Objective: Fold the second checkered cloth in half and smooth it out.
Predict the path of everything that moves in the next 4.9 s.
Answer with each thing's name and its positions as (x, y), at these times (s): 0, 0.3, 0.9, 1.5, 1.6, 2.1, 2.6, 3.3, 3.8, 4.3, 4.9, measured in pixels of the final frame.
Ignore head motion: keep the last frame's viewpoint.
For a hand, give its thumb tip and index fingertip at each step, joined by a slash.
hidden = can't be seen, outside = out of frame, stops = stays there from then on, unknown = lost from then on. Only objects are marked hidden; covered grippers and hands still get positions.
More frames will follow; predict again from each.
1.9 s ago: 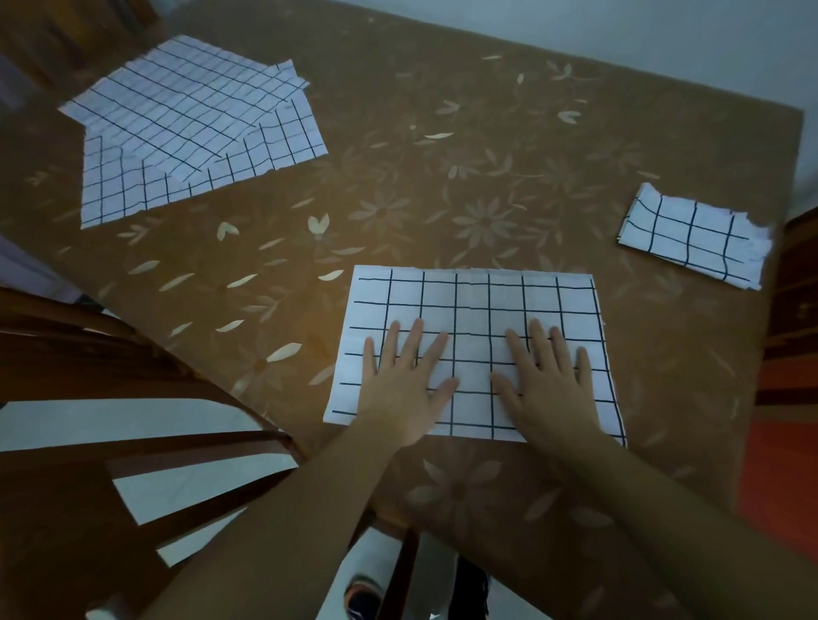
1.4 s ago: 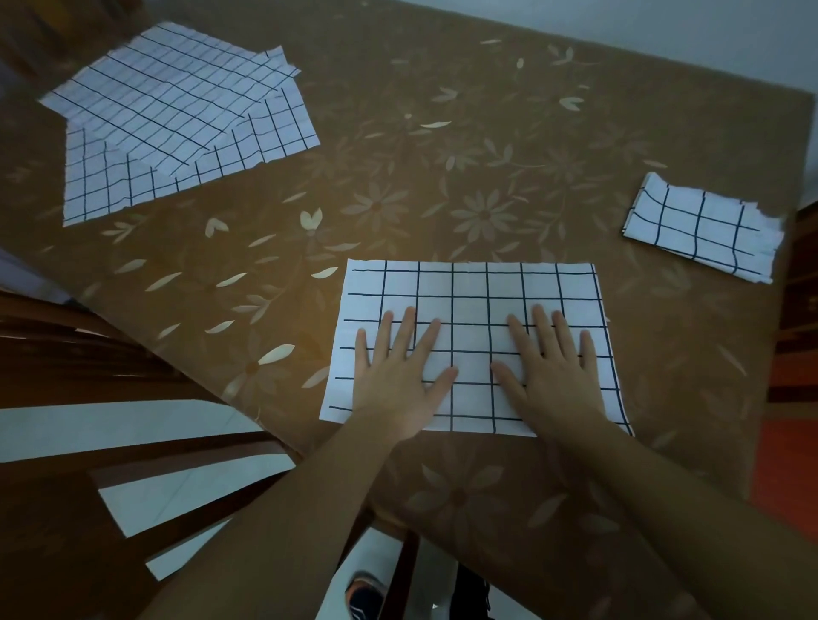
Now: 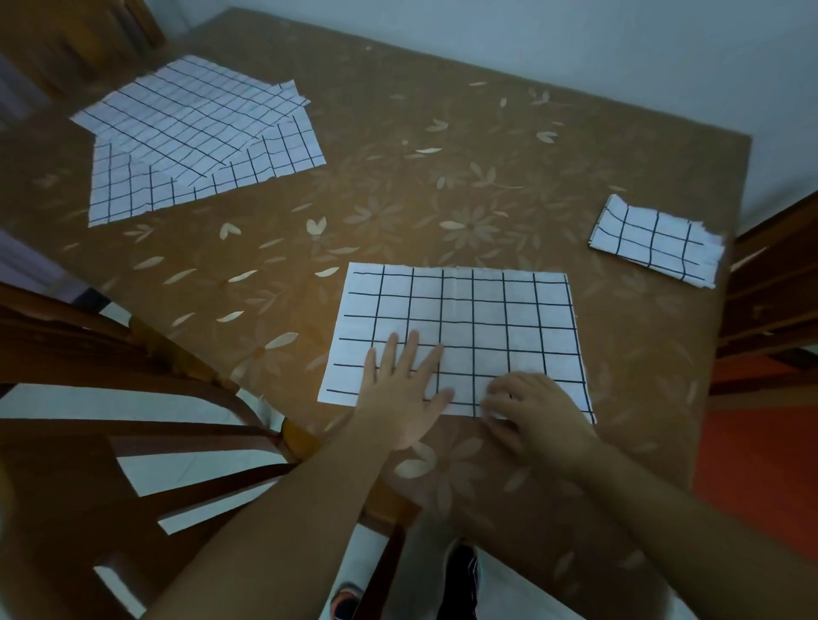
white checkered cloth: (458, 339) (456, 327) (479, 267) (436, 332) (442, 337) (453, 313) (427, 301) (464, 338) (446, 390) (459, 382) (456, 379)
left hand: (453, 384)/(438, 338) (472, 398)/(467, 371) (453, 281)/(448, 312) (353, 277)/(352, 289) (351, 293)/(353, 299) (358, 290)/(360, 267) (451, 231)/(449, 239) (414, 258)/(398, 283) (398, 289)/(401, 292) (453, 344)/(447, 308) (446, 341)/(432, 300)
right hand: (487, 418)/(486, 411) (480, 386)/(483, 390) (517, 262)/(571, 239) (499, 292)/(515, 263) (505, 287)/(517, 262) (532, 275)/(526, 261) (459, 287)/(441, 266) (497, 250)/(491, 263) (485, 337)/(485, 325) (496, 333)/(495, 306) (473, 332)/(483, 295)

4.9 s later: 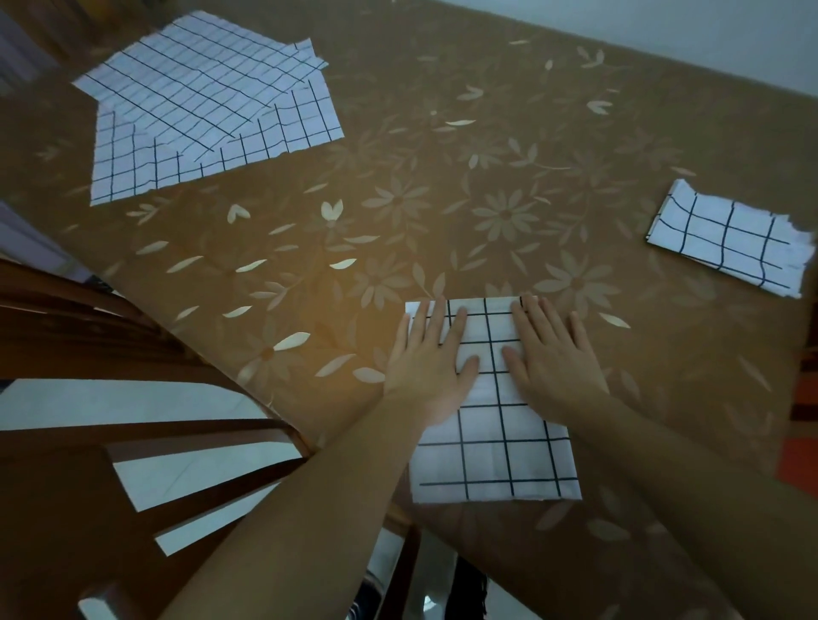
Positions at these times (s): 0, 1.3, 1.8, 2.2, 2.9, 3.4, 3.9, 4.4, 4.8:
white checkered cloth: (487, 396) (487, 396) (490, 390) (489, 380) (482, 393) (482, 394) (478, 391) (477, 385) (469, 383)
left hand: (475, 350)/(461, 302) (506, 478)/(498, 413) (510, 508)/(500, 417) (442, 431)/(442, 435) (420, 394)/(436, 364) (420, 383)/(438, 355) (407, 350)/(404, 325) (482, 391)/(485, 350) (481, 401)/(482, 351)
right hand: (507, 342)/(519, 297) (546, 466)/(567, 434) (550, 448)/(548, 428) (603, 421)/(602, 380) (546, 361)/(546, 374) (535, 354)/(527, 360) (541, 360)/(546, 373) (541, 361)/(549, 374) (539, 355)/(551, 366)

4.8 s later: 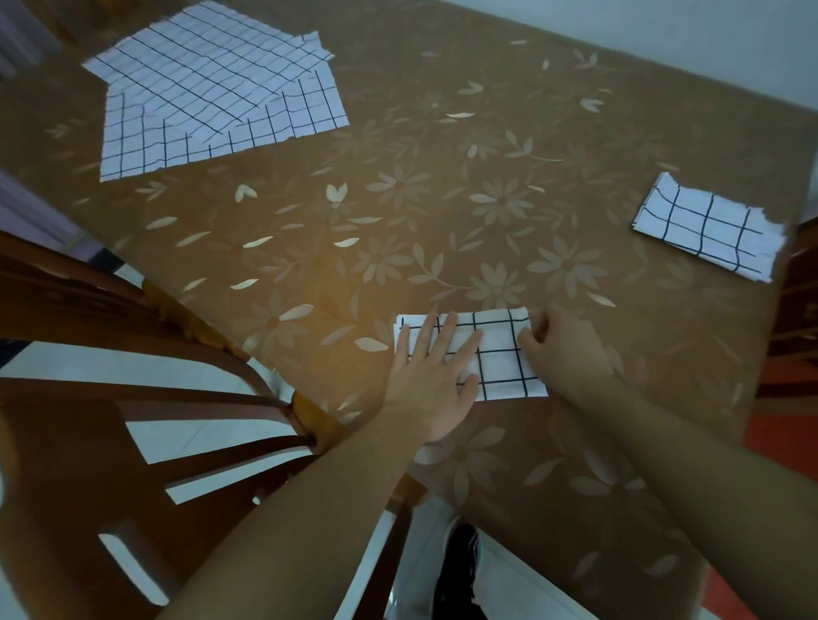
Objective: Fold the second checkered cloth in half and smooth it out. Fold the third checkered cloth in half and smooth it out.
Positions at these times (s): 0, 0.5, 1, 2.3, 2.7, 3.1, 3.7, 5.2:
white checkered cloth: (468, 354) (468, 354) (468, 354) (473, 352) (524, 324) (448, 383) (405, 353) (375, 319)
left hand: (475, 368)/(477, 324) (474, 371)/(468, 318) (451, 373)/(426, 312) (488, 377)/(486, 363) (507, 302)/(511, 309) (418, 370)/(414, 364) (358, 372)/(357, 345) outside
right hand: (531, 328)/(541, 338) (455, 358)/(463, 310) (511, 347)/(523, 304) (541, 358)/(551, 343) (563, 300)/(555, 292) (481, 376)/(481, 367) (447, 375)/(442, 371) outside

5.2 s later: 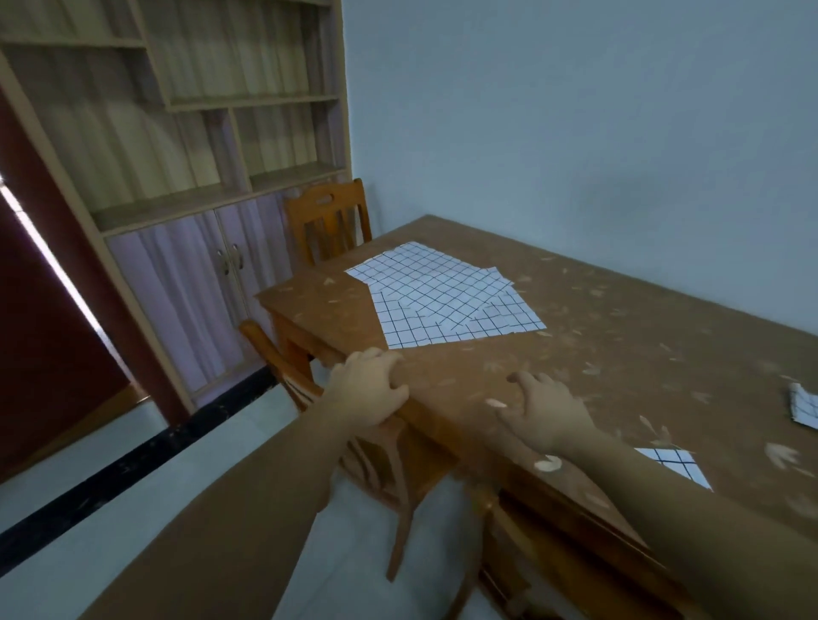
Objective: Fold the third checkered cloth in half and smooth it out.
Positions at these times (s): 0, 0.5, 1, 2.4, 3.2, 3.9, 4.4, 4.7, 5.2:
white checkered cloth: (429, 281) (429, 281) (429, 281) (429, 281) (420, 285) (412, 311) (450, 304) (462, 287) (450, 302)
left hand: (408, 381)/(404, 352) (324, 332)/(329, 310) (336, 297)/(339, 284) (386, 325)/(397, 313) (401, 293)/(408, 296) (373, 304)/(383, 300) (385, 287)/(376, 293) (409, 242)/(413, 248) (391, 254)/(397, 267)
right hand: (495, 401)/(505, 372) (384, 333)/(407, 319) (376, 307)/(395, 303) (412, 316)/(437, 317) (404, 298)/(406, 294) (428, 301)/(432, 292) (462, 274)/(466, 263) (448, 243)/(488, 217) (420, 283)/(464, 287)

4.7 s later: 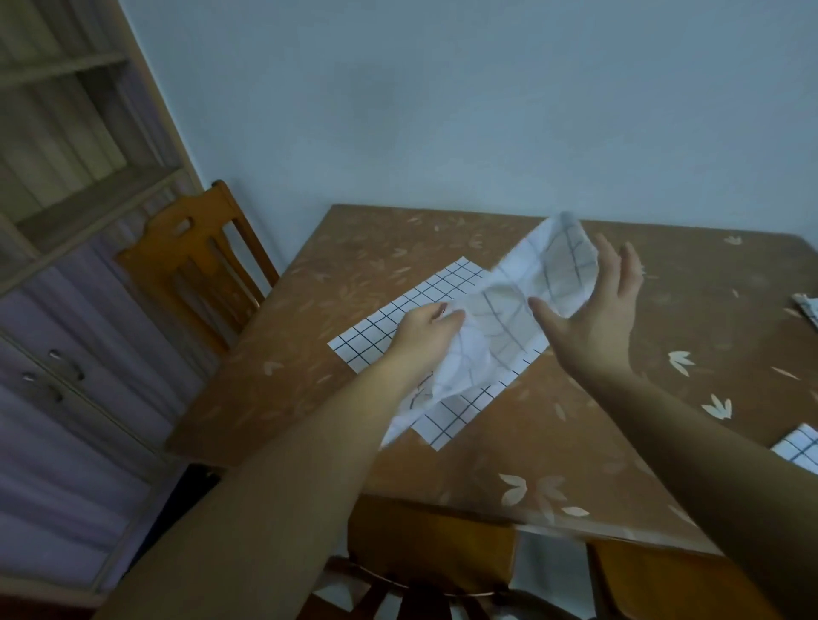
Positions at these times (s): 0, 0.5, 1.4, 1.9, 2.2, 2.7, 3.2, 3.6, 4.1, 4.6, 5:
white checkered cloth: (495, 322) (471, 339) (441, 406) (451, 372) (453, 355) (447, 361) (443, 370) (444, 390) (443, 404) (441, 383) (432, 372)
left hand: (459, 312)/(468, 319) (403, 324)/(411, 335) (362, 371)/(366, 352) (428, 404)/(425, 372) (418, 430)/(420, 399) (423, 452)/(415, 418) (375, 434)/(391, 428) (370, 450)/(382, 449) (378, 406)/(379, 406) (368, 390)/(356, 366) (364, 358)/(343, 336)
right hand: (534, 300)/(597, 242) (493, 367)/(539, 340) (443, 392)/(451, 390) (429, 405)/(446, 383) (431, 396)/(449, 372) (445, 442)/(448, 437) (481, 463)/(477, 453) (532, 454)/(530, 462) (546, 457)/(559, 455) (508, 363)/(518, 368) (497, 349)/(510, 329)

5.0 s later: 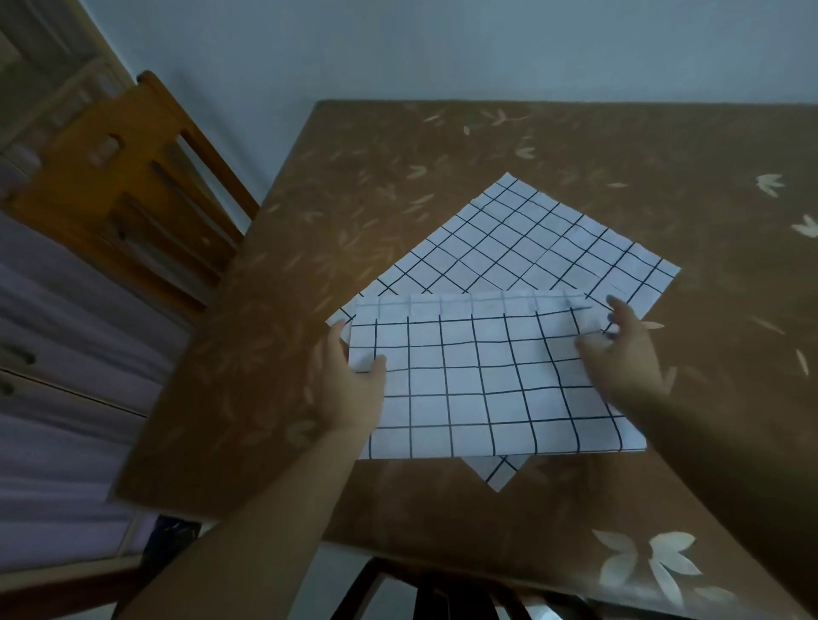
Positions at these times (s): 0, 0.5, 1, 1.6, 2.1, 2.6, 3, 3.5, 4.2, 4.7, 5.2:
white checkered cloth: (483, 371) (475, 347) (475, 347) (475, 347) (480, 348) (481, 344) (480, 341) (480, 341) (484, 338) (569, 319) (574, 356)
left hand: (380, 353)/(346, 319) (468, 384)/(455, 338) (469, 357)/(456, 312) (470, 338)/(457, 297) (457, 305)/(451, 273) (456, 290)/(449, 270) (475, 356)/(477, 323) (441, 366)/(443, 328) (483, 403)/(481, 382) (520, 256)/(550, 275) (481, 320)/(486, 329)
right hand: (585, 334)/(603, 299) (492, 372)/(500, 333) (490, 345)/(499, 308) (480, 296)/(486, 265) (499, 300)/(505, 278) (500, 291)/(509, 271) (487, 351)/(490, 318) (550, 376)/(558, 336) (529, 395)/(530, 397) (791, 232)/(741, 242) (708, 275)/(650, 310)

